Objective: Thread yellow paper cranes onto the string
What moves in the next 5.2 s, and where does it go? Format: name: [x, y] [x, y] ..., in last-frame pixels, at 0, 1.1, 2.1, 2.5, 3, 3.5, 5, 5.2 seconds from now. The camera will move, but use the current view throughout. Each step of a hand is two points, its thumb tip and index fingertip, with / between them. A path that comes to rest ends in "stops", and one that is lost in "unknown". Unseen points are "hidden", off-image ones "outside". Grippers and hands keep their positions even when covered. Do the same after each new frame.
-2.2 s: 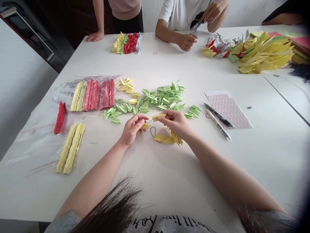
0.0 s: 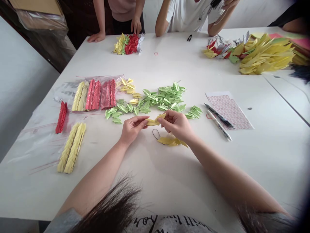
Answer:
left hand: [149, 121]/[149, 117] [149, 119]/[146, 119] [149, 118]/[146, 116] [149, 118]/[145, 117] [148, 118]/[145, 118] [147, 117]/[146, 116] [152, 122]/[151, 123] [153, 122]/[152, 125]
right hand: [156, 118]/[162, 123] [160, 111]/[159, 120] [160, 114]/[163, 120] [159, 115]/[162, 120] [160, 114]/[163, 120] [156, 123]/[157, 125] stops

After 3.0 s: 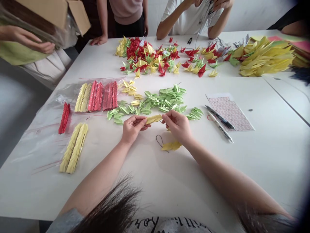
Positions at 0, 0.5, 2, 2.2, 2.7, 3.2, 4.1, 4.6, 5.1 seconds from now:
string of yellow paper cranes: [173, 143] [175, 144] [173, 143] [173, 143] [172, 143] [172, 144] [178, 137] stops
single yellow paper crane: [154, 119] [151, 120] [151, 123] [150, 124] [150, 126] [152, 126] [152, 124] [152, 123] [156, 121]
left hand: [149, 119]/[146, 119] [148, 118]/[148, 117] [154, 123]/[152, 124] [154, 123]/[153, 126] [154, 125]/[153, 129] [151, 121]/[154, 128] [151, 122]/[150, 130] [150, 121]/[150, 128] [153, 121]/[154, 127]
right hand: [162, 115]/[164, 121] [157, 124]/[158, 125] [158, 120]/[160, 124] [157, 122]/[159, 125] [155, 128]/[153, 125] [156, 128]/[153, 124] unknown

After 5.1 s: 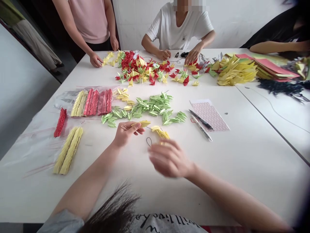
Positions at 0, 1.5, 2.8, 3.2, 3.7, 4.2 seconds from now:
string of yellow paper cranes: [162, 135] [162, 142] [157, 141] stops
single yellow paper crane: [144, 123] [148, 128] [142, 123] [142, 122] [145, 125] [144, 127]
left hand: [141, 123]/[143, 128] [150, 129]/[147, 130] [144, 124]/[141, 128] [145, 125]/[143, 126] [148, 129]/[146, 131] [145, 127]/[144, 132]
right hand: [149, 152]/[145, 143] [155, 129]/[154, 131] [151, 134]/[150, 132] [148, 127]/[148, 125] [145, 127]/[149, 128] [145, 125]/[147, 131]

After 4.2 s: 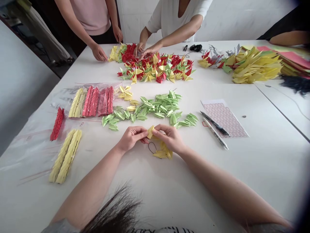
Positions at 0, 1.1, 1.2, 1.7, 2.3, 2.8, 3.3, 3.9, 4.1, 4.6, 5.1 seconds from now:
string of yellow paper cranes: [164, 150] [160, 150] [161, 150] [160, 154] [161, 152] [161, 155] [162, 153] [162, 148] [160, 147] [162, 152] [162, 151]
left hand: [151, 132]/[149, 137] [152, 136]/[153, 135] [152, 135]/[152, 136] [152, 134]/[152, 137] [154, 135]/[154, 139] [151, 133]/[149, 143] [151, 133]/[153, 134] [149, 129]/[147, 125] [151, 130]/[149, 124] [154, 134]/[151, 134] [153, 134]/[154, 133]
right hand: [151, 131]/[152, 136] [152, 134]/[153, 134] [152, 135]/[152, 136] [150, 139]/[148, 140] [155, 133]/[152, 136] [152, 141]/[148, 141] [154, 134]/[152, 135] [161, 129]/[155, 128] [159, 130]/[156, 127] [155, 131]/[156, 131] [156, 131]/[153, 134]

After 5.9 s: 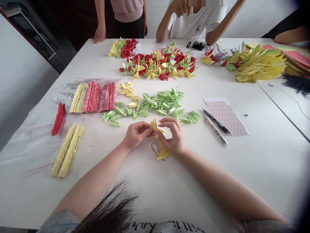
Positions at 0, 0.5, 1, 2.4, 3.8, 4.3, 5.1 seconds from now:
single yellow paper crane: [154, 125] [152, 129] [153, 133] [153, 125] [154, 129] [152, 129] [154, 132]
left hand: [155, 129]/[153, 129] [154, 130]/[154, 129] [151, 131]/[151, 125] [153, 128]/[156, 126] [156, 131]/[153, 129] [155, 130]/[150, 128] [158, 134]/[156, 135]
right hand: [159, 130]/[158, 128] [158, 131]/[152, 133] [157, 136]/[151, 122] [162, 127]/[161, 126] [157, 129]/[157, 130] [154, 133]/[156, 136] [160, 128]/[160, 130]

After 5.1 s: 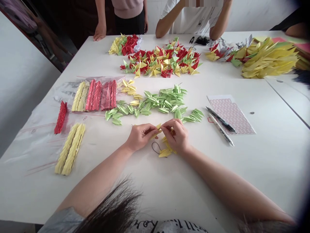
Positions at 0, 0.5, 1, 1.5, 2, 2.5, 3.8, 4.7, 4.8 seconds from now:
left hand: [160, 132]/[157, 134] [157, 128]/[157, 133] [160, 137]/[162, 132] [161, 134]/[156, 132] [160, 132]/[156, 131] [160, 131]/[156, 132] [160, 129]/[157, 132] [157, 127]/[153, 132] [157, 127]/[153, 132]

